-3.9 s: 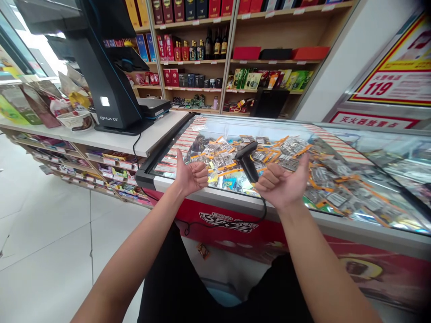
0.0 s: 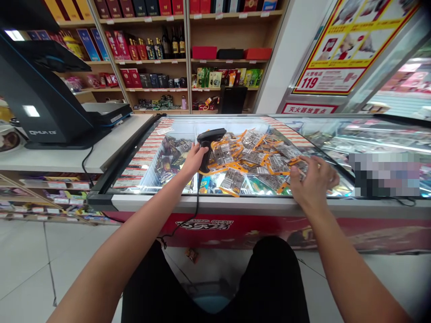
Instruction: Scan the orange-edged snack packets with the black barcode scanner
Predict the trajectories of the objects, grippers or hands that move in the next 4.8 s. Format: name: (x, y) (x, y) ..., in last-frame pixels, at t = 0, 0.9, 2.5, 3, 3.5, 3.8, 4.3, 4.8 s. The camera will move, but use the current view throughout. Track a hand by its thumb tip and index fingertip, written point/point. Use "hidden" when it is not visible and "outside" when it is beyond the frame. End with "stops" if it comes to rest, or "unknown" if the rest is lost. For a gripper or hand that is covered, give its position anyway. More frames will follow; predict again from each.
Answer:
black barcode scanner: (207, 146) (156, 164) (123, 168) (127, 172) (137, 174) (142, 177) (143, 177) (140, 174)
orange-edged snack packet: (300, 167) (189, 158) (150, 167) hidden hidden hidden hidden hidden
orange-edged snack packet: hidden hidden (204, 175) (204, 175) (188, 152) (168, 147) stops
left hand: (208, 148)/(206, 148) (153, 159)/(158, 164) (112, 165)/(125, 171) (118, 173)/(131, 181) (124, 176)/(141, 176) (128, 179)/(146, 175) (131, 177)/(148, 175) (129, 175)/(142, 177)
right hand: (293, 167)/(297, 156) (193, 168)/(200, 156) (160, 171)/(163, 164) (205, 178)/(214, 166) (192, 148)/(195, 143) (172, 143)/(175, 140) (174, 144)/(176, 140) (174, 145)/(174, 146)

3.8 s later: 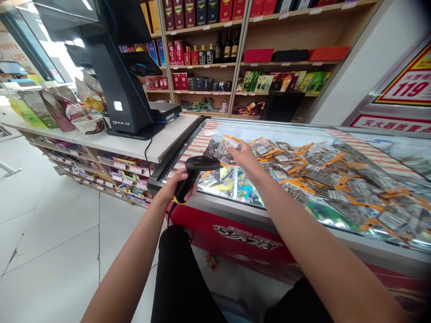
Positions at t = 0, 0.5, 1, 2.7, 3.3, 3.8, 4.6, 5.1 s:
black barcode scanner: (193, 173) (194, 174) (193, 171) (202, 170) (201, 174) (196, 171) (175, 164) (209, 171)
orange-edged snack packet: (225, 150) (227, 150) (227, 152) hidden hidden hidden hidden (206, 172)
orange-edged snack packet: hidden hidden hidden (259, 156) (239, 161) (224, 164) (199, 170) hidden
left hand: (188, 174)/(199, 173) (191, 173)/(200, 174) (189, 171)/(196, 174) (199, 173)/(204, 173) (199, 175)/(206, 178) (193, 173)/(200, 171) (173, 167)/(179, 168) (206, 175)/(212, 175)
right hand: (225, 146)/(227, 143) (226, 147)/(228, 143) (226, 148)/(225, 149) (253, 159)/(256, 153) (234, 164)/(239, 159) unknown

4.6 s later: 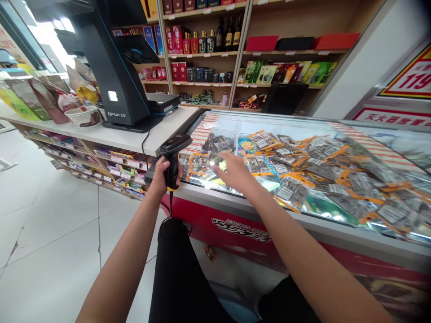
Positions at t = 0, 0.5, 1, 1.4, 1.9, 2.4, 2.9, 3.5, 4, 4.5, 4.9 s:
black barcode scanner: (172, 157) (208, 164) (219, 175) (221, 176) (187, 159) (187, 162) (190, 164) stops
orange-edged snack packet: (257, 164) (256, 162) (256, 151) (256, 150) (238, 169) (208, 163) (209, 164) hidden hidden hidden hidden
orange-edged snack packet: (263, 140) (263, 140) (263, 140) (263, 140) (263, 140) (263, 140) (258, 141) (227, 153) (220, 154) (225, 159) (225, 159)
left hand: (170, 160)/(177, 161) (204, 168)/(210, 168) (216, 177)/(221, 180) (219, 179)/(221, 180) (184, 161)/(192, 162) (185, 163)/(193, 163) (186, 164)/(193, 167) (185, 165)/(195, 168) (186, 165)/(197, 165) stops
right hand: (215, 164)/(215, 155) (251, 167)/(255, 162) (251, 148)/(255, 147) (248, 147)/(253, 145) (235, 177)/(233, 169) (208, 172)/(207, 163) (258, 147)/(266, 141) (218, 167)/(222, 162) (218, 162)/(222, 158) (252, 140)/(255, 145) (255, 150)/(257, 141)

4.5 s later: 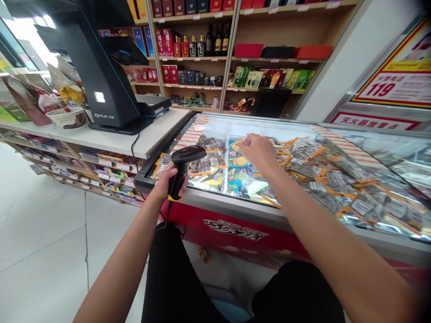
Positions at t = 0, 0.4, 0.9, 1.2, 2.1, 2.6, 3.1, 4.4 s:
orange-edged snack packet: (243, 144) (242, 144) (225, 144) (220, 147) (217, 159) (217, 159) hidden hidden
orange-edged snack packet: hidden hidden hidden hidden (268, 151) (251, 143) hidden (212, 179)
left hand: (178, 168)/(188, 167) (179, 168)/(187, 169) (183, 172)/(189, 174) (186, 172)/(190, 175) (185, 173)/(190, 175) (179, 170)/(187, 171) (175, 167)/(191, 171) (181, 170)/(191, 169)
right hand: (240, 142)/(243, 147) (244, 151)/(245, 142) (220, 145)/(225, 145) (215, 150)/(219, 149) (259, 151)/(266, 149) (238, 149)/(250, 150) unknown

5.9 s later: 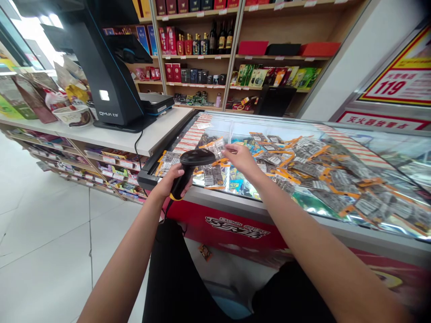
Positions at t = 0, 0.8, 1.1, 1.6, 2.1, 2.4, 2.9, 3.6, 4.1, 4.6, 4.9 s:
black barcode scanner: (189, 169) (191, 170) (211, 167) (213, 166) (209, 163) (210, 164) (213, 167) (214, 168) (214, 168) (215, 169) (217, 170)
orange-edged snack packet: (215, 149) (222, 157) hidden hidden hidden hidden hidden hidden hidden hidden hidden
orange-edged snack packet: hidden (266, 154) (258, 143) (244, 152) (237, 164) (231, 162) hidden hidden hidden hidden hidden
orange-edged snack packet: hidden hidden hidden hidden hidden hidden (257, 153) (250, 152) (248, 169) stops
orange-edged snack packet: (281, 191) (281, 191) (281, 191) (281, 191) (281, 191) (281, 191) (281, 191) (281, 191) (281, 191) (291, 173) (278, 167)
left hand: (185, 170)/(196, 170) (188, 171)/(195, 172) (209, 168)/(214, 169) (211, 166)/(215, 170) (207, 164)/(212, 166) (209, 166)/(214, 166) (212, 168)/(217, 170) (213, 171)/(221, 170) (213, 171)/(218, 173) (214, 171)/(220, 172) (213, 174)/(223, 174)
right hand: (220, 151)/(221, 149) (262, 163)/(264, 159) (256, 146)/(259, 143) (240, 153)/(245, 151) (233, 165)/(230, 163) (240, 162)/(235, 156) (251, 160)/(260, 157) (240, 155)/(252, 152) (259, 172)/(264, 170) (276, 167)/(285, 160) (268, 156)/(275, 154)

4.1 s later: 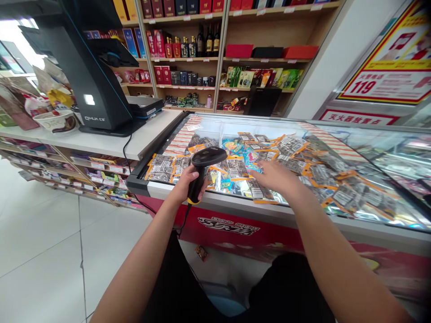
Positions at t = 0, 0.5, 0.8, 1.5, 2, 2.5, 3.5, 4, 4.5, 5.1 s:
black barcode scanner: (202, 169) (203, 170) (205, 171) (200, 169) (177, 161) (173, 160) (177, 164) (201, 157) (208, 165) (205, 164)
orange-edged snack packet: (236, 168) (236, 168) (236, 168) (211, 163) (196, 161) hidden hidden hidden hidden hidden
orange-edged snack packet: (261, 190) (270, 171) (254, 165) (237, 168) (208, 157) (196, 148) hidden hidden hidden hidden
orange-edged snack packet: hidden hidden hidden hidden hidden hidden hidden (237, 145) (234, 147) (224, 157)
left hand: (200, 172)/(206, 173) (201, 172)/(208, 173) (200, 175)/(211, 175) (196, 172)/(207, 171) (176, 166)/(182, 165) (172, 164)/(176, 164) (176, 167)/(181, 168) (199, 158)/(203, 162) (209, 165)/(209, 168) (206, 163)/(207, 168)
right hand: (247, 170)/(253, 169) (262, 165)/(271, 158) (254, 155)/(260, 153) (235, 157)/(243, 152) (188, 173)/(203, 153) (177, 162)/(191, 142) unknown

